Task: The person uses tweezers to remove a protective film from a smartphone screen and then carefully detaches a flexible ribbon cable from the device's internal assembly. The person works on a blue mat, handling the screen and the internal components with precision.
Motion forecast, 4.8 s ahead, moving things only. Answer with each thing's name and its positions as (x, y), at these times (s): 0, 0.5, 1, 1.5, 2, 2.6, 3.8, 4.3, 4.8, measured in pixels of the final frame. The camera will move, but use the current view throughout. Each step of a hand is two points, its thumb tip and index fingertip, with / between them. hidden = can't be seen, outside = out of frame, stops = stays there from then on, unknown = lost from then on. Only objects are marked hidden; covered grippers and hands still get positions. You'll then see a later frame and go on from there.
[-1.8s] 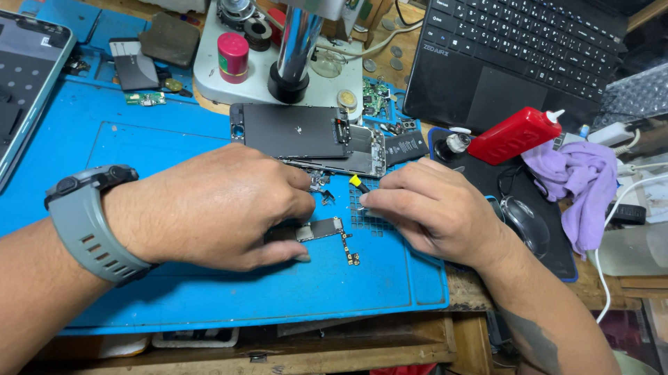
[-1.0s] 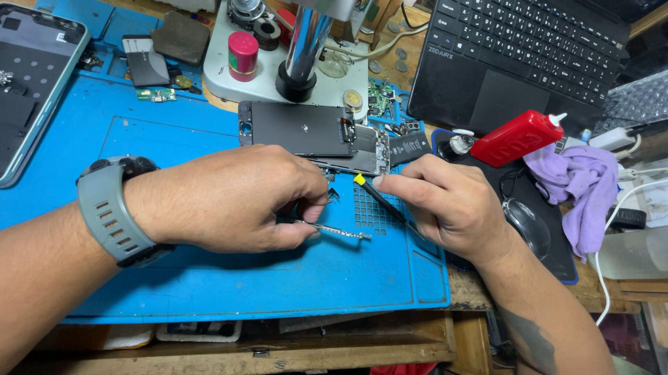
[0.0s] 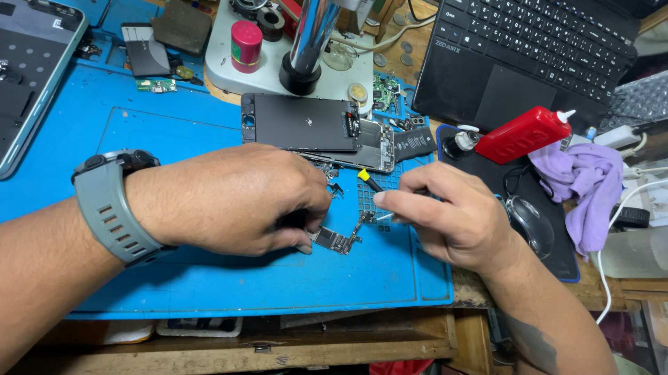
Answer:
curved metal tweezers: (391, 216) (402, 237) (416, 266) (407, 207) (404, 217) (402, 220) (397, 225) (401, 221) (398, 226)
left hand: (305, 251)/(305, 227) (306, 243)/(300, 213) (305, 250)/(303, 219) (306, 250)/(301, 226) (313, 253)/(307, 231) (315, 256)/(305, 234) stops
right hand: (400, 216)/(379, 198) outside/(344, 347) (426, 276)/(387, 234) (394, 218)/(365, 208) (393, 230)/(369, 216) (385, 226)/(372, 220) (390, 240)/(370, 220) (385, 241)/(361, 220) (396, 253)/(366, 222)

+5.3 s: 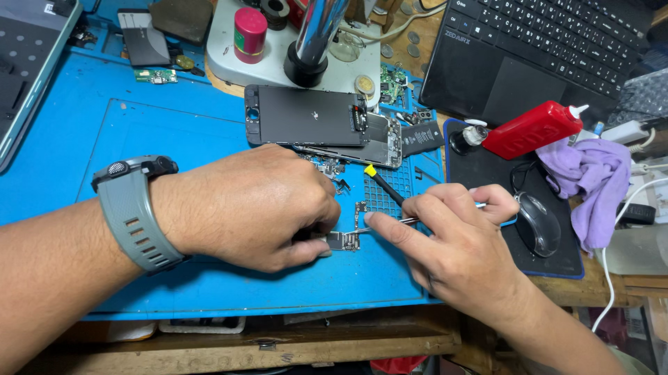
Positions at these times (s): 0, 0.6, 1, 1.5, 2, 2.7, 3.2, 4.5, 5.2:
narrow phone logic board: (333, 241) (338, 236) (349, 224) (327, 218) (329, 228) (347, 231) (350, 224) (314, 230) (322, 228)
curved metal tweezers: (411, 220) (427, 220) (471, 209) (450, 207) (464, 215) (432, 238) (406, 226) (378, 242) (385, 248)
left hand: (320, 255)/(321, 233) (320, 250)/(309, 229) (329, 231)/(326, 224) (303, 238)/(298, 202) (300, 234)/(302, 219) (319, 232)/(322, 221) (340, 196)/(342, 197) (283, 249)/(299, 204) (286, 248)/(295, 228)
right hand: (399, 245)/(370, 218) (413, 245)/(385, 215) (441, 222)/(430, 196) (447, 232)/(416, 192) (463, 242)/(432, 197) (411, 251)/(413, 212) (384, 244)/(366, 221) (355, 249)/(355, 215) (346, 246)/(359, 226)

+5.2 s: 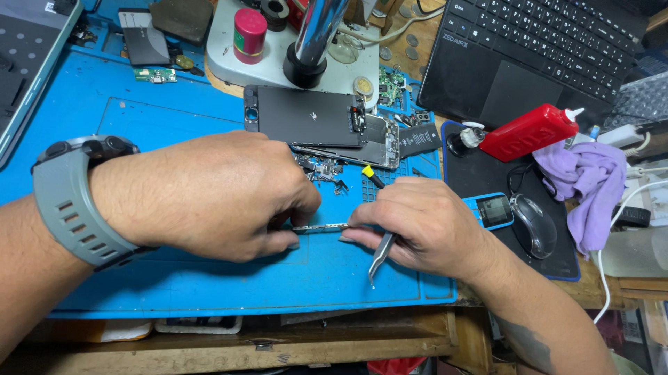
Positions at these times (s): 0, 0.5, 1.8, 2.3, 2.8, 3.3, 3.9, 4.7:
narrow phone logic board: (322, 227) (332, 223) (342, 199) (353, 186) (359, 178) (369, 181) (379, 176) (318, 206)
curved metal tweezers: (384, 247) (391, 250) (408, 248) (415, 248) (421, 225) (422, 224) (426, 230) (437, 179)
left hand: (286, 247)/(295, 227) (294, 238)/(297, 219) (287, 234)/(305, 188) (293, 248)/(335, 152) (298, 231)/(313, 161) (309, 238)/(332, 162) (334, 195)/(324, 177) (344, 191)/(353, 173)
right hand: (345, 245)/(358, 225) (351, 240)/(366, 227) (374, 222)/(386, 216) (383, 212)/(396, 202) (376, 207)/(398, 185) (377, 199)/(395, 176) (378, 196)/(402, 183) (439, 189)/(442, 177)

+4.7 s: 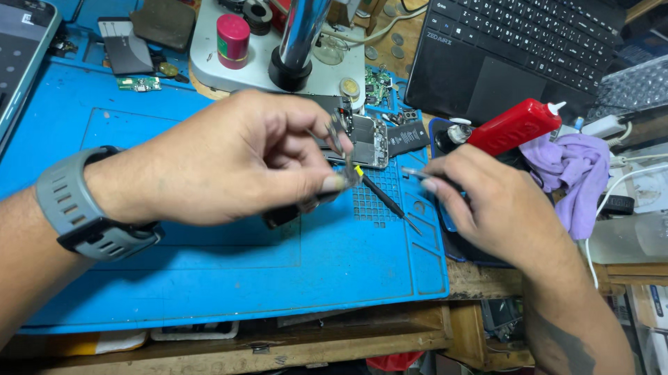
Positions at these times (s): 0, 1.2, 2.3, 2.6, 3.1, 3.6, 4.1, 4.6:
narrow phone logic board: (308, 205) hidden (294, 230) stops
wide wooden drawer: (261, 344) (261, 344) (269, 366) outside stops
blue plastic pry tools: hidden hidden (191, 337) (191, 337) (191, 337) (193, 343) (201, 351) (214, 352)
left hand: (331, 190)/(341, 172) (317, 260)/(314, 233) (286, 88)/(262, 78) (295, 77)/(275, 74) (302, 94)/(287, 78) (301, 99)/(285, 80) (302, 102)/(285, 82) (297, 105)/(285, 89)
right hand: (428, 186)/(430, 174) (475, 140)/(467, 127) outside outside/(276, 361) (220, 309)/(179, 277) (245, 343)/(213, 309) (235, 338)/(217, 313) (304, 340)/(262, 310)

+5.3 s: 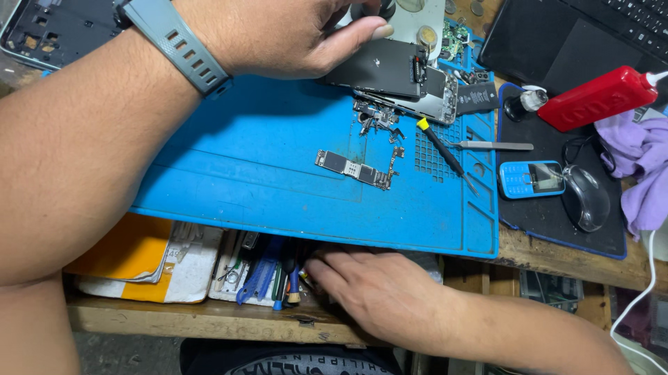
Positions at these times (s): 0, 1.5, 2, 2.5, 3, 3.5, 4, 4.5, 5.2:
opened smartphone with black screen assembly: (378, 68) (378, 68) (377, 67) (401, 84) (409, 90) (410, 79) (294, 59) (272, 69) (272, 69)
bubble wrap pouch: (423, 261) (422, 266) (389, 284) (389, 284) (389, 284) (389, 284) (389, 284) (401, 270) (379, 279)
small yellow packet: hidden (326, 264) (330, 280) stops
left hand: (374, 33)/(355, 17) (347, 4)/(317, 28) (328, 100)/(330, 23) (358, 105)/(364, 49) (376, 102)/(361, 70) (384, 54)/(387, 33) (243, 33)/(241, 32) (257, 95)/(243, 51) (205, 323)/(210, 276)
right hand: (348, 295)/(316, 261) (359, 308)/(319, 276) (424, 258)/(431, 223) (457, 130)/(466, 91) (461, 124)/(456, 95) (477, 123)/(474, 89) (477, 249)/(466, 212) (356, 340)/(346, 306) (480, 320)/(483, 301)

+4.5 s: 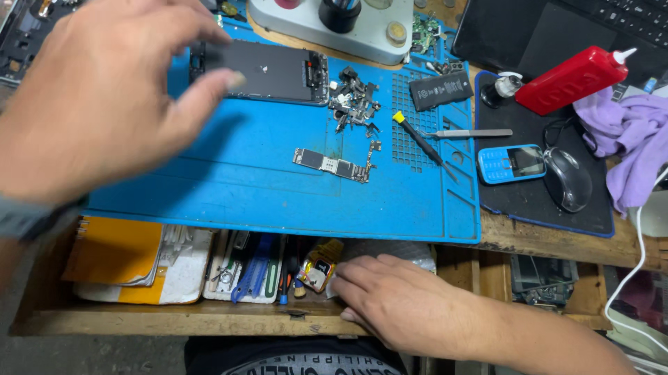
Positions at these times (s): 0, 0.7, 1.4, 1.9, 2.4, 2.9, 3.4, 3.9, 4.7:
bubble wrap pouch: (388, 253) (372, 267) (371, 269) (364, 271) (403, 261) (403, 261) (403, 261) hidden hidden
folded beige paper: hidden hidden hidden hidden (166, 250) (95, 253) (195, 243) (189, 238) (171, 234)
blue plastic pry tools: (254, 271) (254, 271) (254, 271) (254, 271) (254, 271) (254, 271) (248, 293) (242, 284) (241, 288)
left hand: (231, 92)/(214, 53) (203, 315)/(207, 271) (200, 273)/(207, 261) (187, 282)/(203, 251) (119, 333)/(147, 276) (59, 330)/(84, 278) (164, 309)/(174, 260) (143, 300)/(167, 244) (198, 311)/(164, 242)
right hand: (347, 321)/(336, 290) (471, 298)/(473, 281) (409, 303)/(409, 269) (385, 303)/(384, 262) (318, 305)/(307, 260) (265, 306)/(246, 254) (263, 315)/(237, 251) (241, 316)/(212, 257) (238, 311)/(208, 261)

